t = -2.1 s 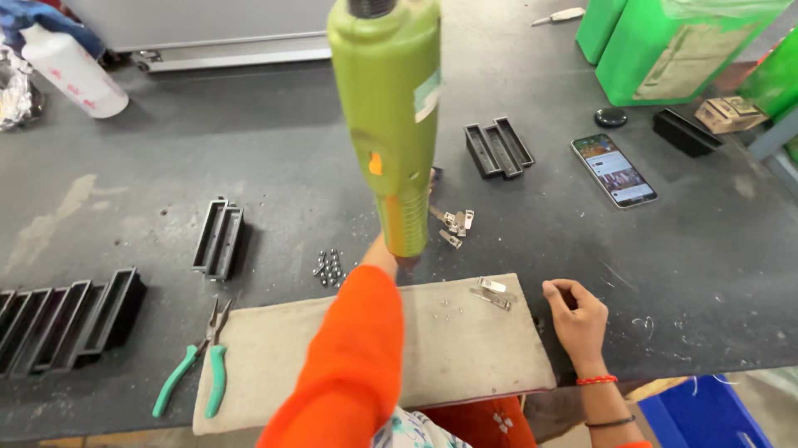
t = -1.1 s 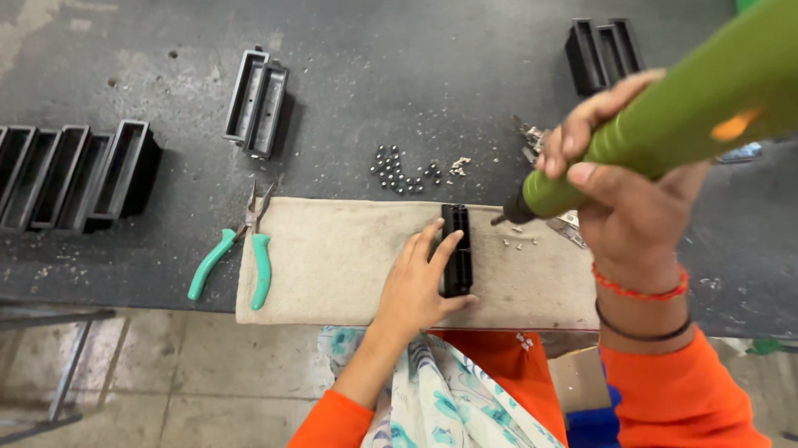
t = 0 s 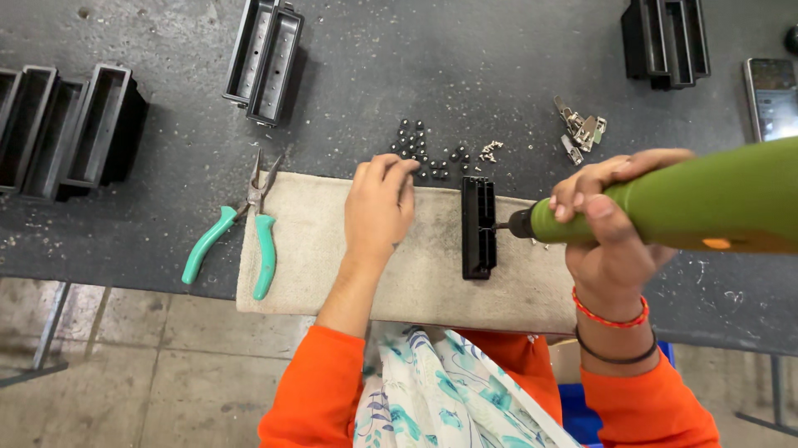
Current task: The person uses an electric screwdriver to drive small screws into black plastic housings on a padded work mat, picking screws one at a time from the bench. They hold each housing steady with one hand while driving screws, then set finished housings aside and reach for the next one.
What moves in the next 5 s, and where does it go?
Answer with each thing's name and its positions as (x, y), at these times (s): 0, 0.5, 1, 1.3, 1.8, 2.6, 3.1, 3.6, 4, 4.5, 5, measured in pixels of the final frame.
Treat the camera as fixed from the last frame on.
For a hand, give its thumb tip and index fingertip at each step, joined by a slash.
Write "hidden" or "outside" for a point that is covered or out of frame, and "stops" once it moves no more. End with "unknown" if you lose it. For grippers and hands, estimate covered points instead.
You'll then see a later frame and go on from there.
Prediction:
green electric screwdriver: (667, 205) (667, 216) (667, 220) (666, 221) (662, 188) (655, 170) (668, 182) (653, 178) (656, 179) (649, 175) (652, 163)
left hand: (410, 179)/(416, 164) (417, 184)/(416, 167) (417, 180)/(412, 162) (418, 183)/(410, 172) (408, 171)/(400, 160) (457, 198)/(455, 187) (474, 236)/(480, 227) (475, 235)/(478, 227) (476, 238)/(479, 229) (477, 236)/(478, 228) (493, 266)/(463, 210)
right hand: (596, 196)/(628, 178) (599, 203)/(631, 183) (611, 208)/(640, 191) (609, 206)/(638, 193) (603, 180)/(632, 164) (594, 171)/(624, 155) (627, 184)/(654, 178) (595, 188)/(620, 170) (590, 186)/(619, 170) (571, 181)/(606, 164) (591, 174)/(618, 157)

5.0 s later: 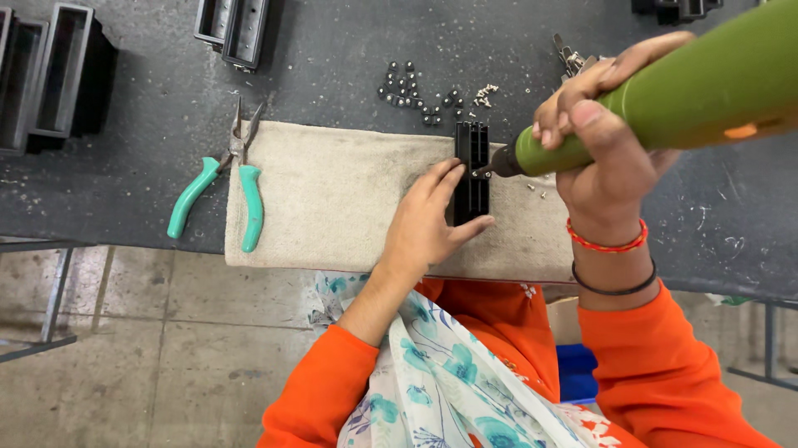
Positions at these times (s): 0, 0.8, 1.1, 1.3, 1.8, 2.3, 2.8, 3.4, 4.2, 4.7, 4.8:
green electric screwdriver: (655, 106) (650, 117) (646, 117) (637, 106) (758, 68) (759, 132) (731, 122) outside outside stops
black plastic housing: (473, 174) (474, 174) (474, 174) (473, 174) (445, 189) (451, 188) (453, 185) (449, 192) stops
silver metal clip: hidden hidden hidden hidden hidden hidden hidden hidden (529, 107) (467, 196) (466, 195)
left hand: (490, 219)/(459, 162) (492, 221)/(461, 164) (491, 221)/(461, 164) (489, 221)/(459, 165) (448, 205)/(436, 175) (469, 207)/(459, 170) (472, 205)/(461, 169) (476, 187)/(452, 161) (474, 196)/(450, 167) (465, 210)/(455, 165) (463, 209)/(454, 163)
right hand: (590, 103)/(618, 82) (586, 114)/(616, 92) (572, 117)/(605, 94) (555, 111)/(594, 79) (665, 85)/(702, 58) (674, 151)/(695, 103) (621, 145)/(646, 106) (679, 58)/(651, 28) (530, 121)/(539, 110) (472, 218)/(483, 192) (470, 216)/(482, 193)

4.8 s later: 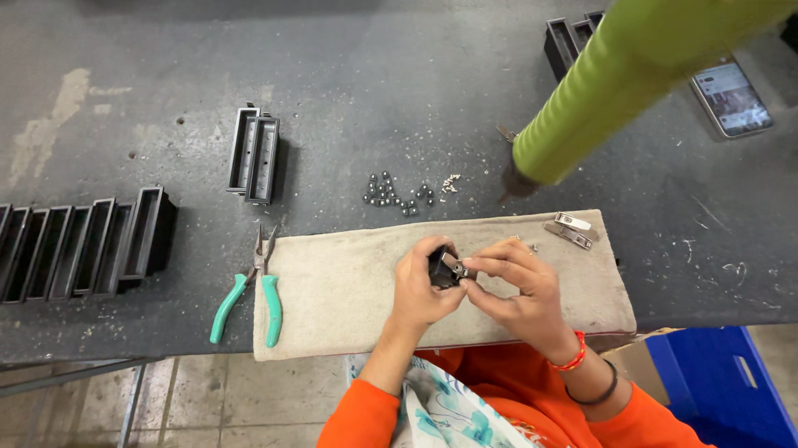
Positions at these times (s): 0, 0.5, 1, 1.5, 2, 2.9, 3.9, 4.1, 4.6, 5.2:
green electric screwdriver: (611, 81) (611, 81) (611, 81) (611, 81) (611, 81) (611, 81) (610, 182) (604, 177) (595, 172) (590, 190)
black plastic housing: (444, 269) (439, 275) (431, 269) (441, 275) (450, 277) (452, 269) (441, 251) (443, 247) (449, 248) (460, 248)
silver metal clip: (456, 266) (444, 272) (435, 266) (446, 272) (455, 272) (456, 262) (443, 243) (445, 241) (451, 242) (463, 244)
left hand: (465, 278)/(444, 238) (457, 280)/(438, 237) (463, 263)/(434, 237) (474, 270)/(446, 242) (480, 274)/(454, 240) (482, 270)/(452, 233) (473, 247)/(432, 211) (475, 243)/(434, 211) (480, 245)/(439, 213) (494, 251)/(455, 215)
right hand: (465, 284)/(468, 262) (454, 290)/(457, 268) (474, 195)/(474, 187) (462, 194)/(465, 187) (486, 245)/(481, 237) (472, 267)/(474, 259) (558, 182)/(582, 155) (556, 181)/(577, 153) (536, 179)/(564, 151) (554, 193)/(574, 157)

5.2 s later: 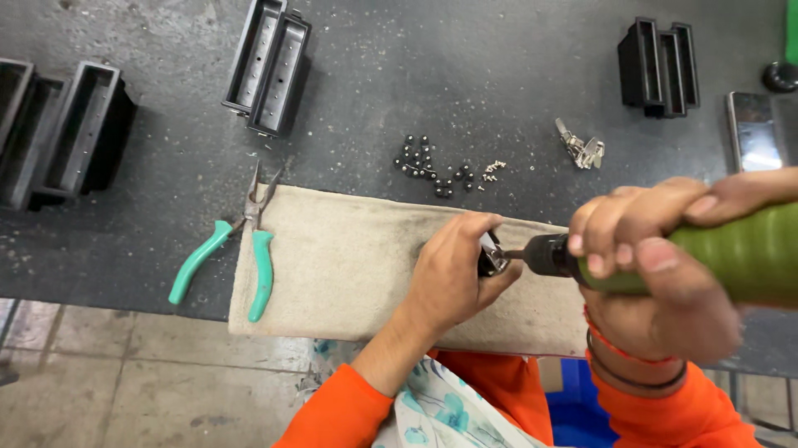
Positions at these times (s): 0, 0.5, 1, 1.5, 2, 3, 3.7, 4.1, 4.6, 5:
green electric screwdriver: (698, 255) (740, 198) outside stops
black plastic housing: (489, 255) (470, 248) (459, 295) (484, 252) (452, 263) (458, 264) (467, 266) stops
silver metal clip: (494, 251) (476, 243) (469, 312) hidden hidden hidden hidden hidden hidden hidden
silver metal clip: hidden hidden hidden hidden hidden (517, 219) (475, 264) (471, 271) (469, 267) (474, 264)
left hand: (521, 266)/(497, 220) (506, 250)/(471, 204) (514, 324)/(480, 274) (495, 270)/(498, 222) (481, 262)/(459, 237) (489, 265)/(466, 231) (484, 277)/(479, 229) (493, 279)/(481, 234) (498, 278)/(486, 236) (498, 275)/(487, 237)
right hand: (661, 249)/(701, 218) (682, 202)/(692, 167) (503, 267)/(466, 265) (477, 271)/(521, 229) (603, 156)/(599, 148) (524, 237)/(528, 230) (474, 289)/(493, 263) (469, 295)/(485, 270) (467, 292)/(483, 273) (477, 191)/(466, 179)

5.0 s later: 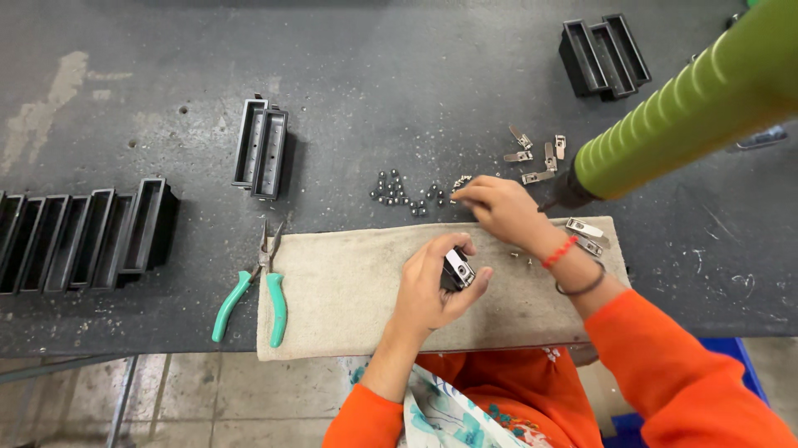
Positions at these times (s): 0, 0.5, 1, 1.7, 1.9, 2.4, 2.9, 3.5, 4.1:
green electric screwdriver: (692, 115) (692, 115) (692, 115) (692, 115) (692, 115) (647, 202) (640, 252) (636, 255) (599, 261)
black plastic housing: (455, 270) (453, 271) (461, 268) (467, 265) (469, 264) (465, 262) (469, 260) (474, 260) (489, 276)
silver metal clip: (460, 266) (458, 268) (466, 264) (472, 260) (475, 259) (469, 257) (474, 255) (478, 256) (502, 272)
left hand: (487, 273)/(464, 239) (488, 274)/(462, 239) (492, 270)/(466, 232) (493, 275)/(472, 231) (499, 264)/(472, 229) (498, 261)/(467, 226) (500, 265)/(473, 225) (504, 267)/(476, 225) (531, 283)/(498, 240)
right hand: (467, 203)/(454, 195) (473, 203)/(467, 200) (495, 257)/(495, 242) (490, 280)/(479, 266) (522, 272)/(519, 254) (626, 193)/(658, 160) (639, 241)/(645, 225) (631, 245)/(646, 215) (717, 297)/(718, 305)

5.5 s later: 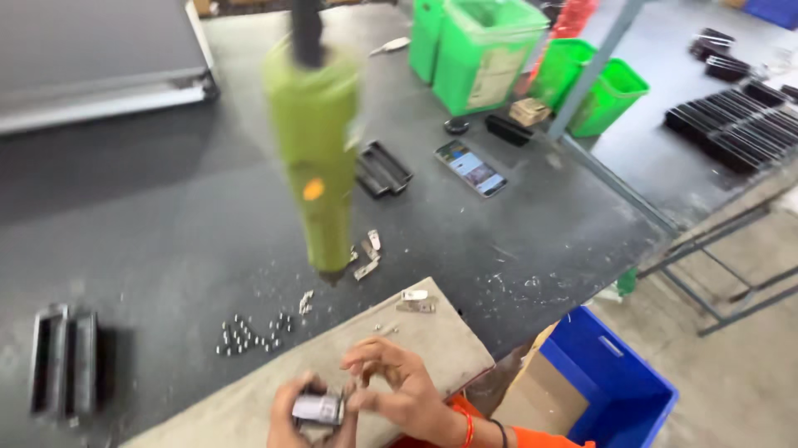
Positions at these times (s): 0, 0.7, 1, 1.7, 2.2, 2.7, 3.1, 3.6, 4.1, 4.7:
green electric screwdriver: (315, 156) (315, 156) (358, 174) (438, 244) (452, 286) (443, 280) (444, 274) (439, 270) (442, 269) (471, 287)
black plastic housing: (318, 408) (312, 374) (309, 372) (329, 389) (335, 386) (340, 377) (343, 369) stops
silver metal clip: (318, 408) (319, 365) (308, 360) (331, 385) (337, 379) (343, 370) (345, 363) (349, 359) stops
left hand: (352, 390)/(304, 373) (341, 375)/(293, 343) (337, 359)/(277, 353) (362, 369)/(312, 360) (366, 365)/(318, 356) (369, 358)/(321, 347) (374, 351)/(324, 341) (375, 349)/(328, 337) stops
right hand: (358, 404)/(353, 366) (321, 386)/(323, 339) (327, 247)/(353, 164) (445, 265)/(439, 216) (477, 291)/(457, 247) (478, 286)/(449, 251) (492, 277)/(453, 251) (490, 265)/(444, 247) (483, 250)/(450, 251) (526, 283)/(536, 286)

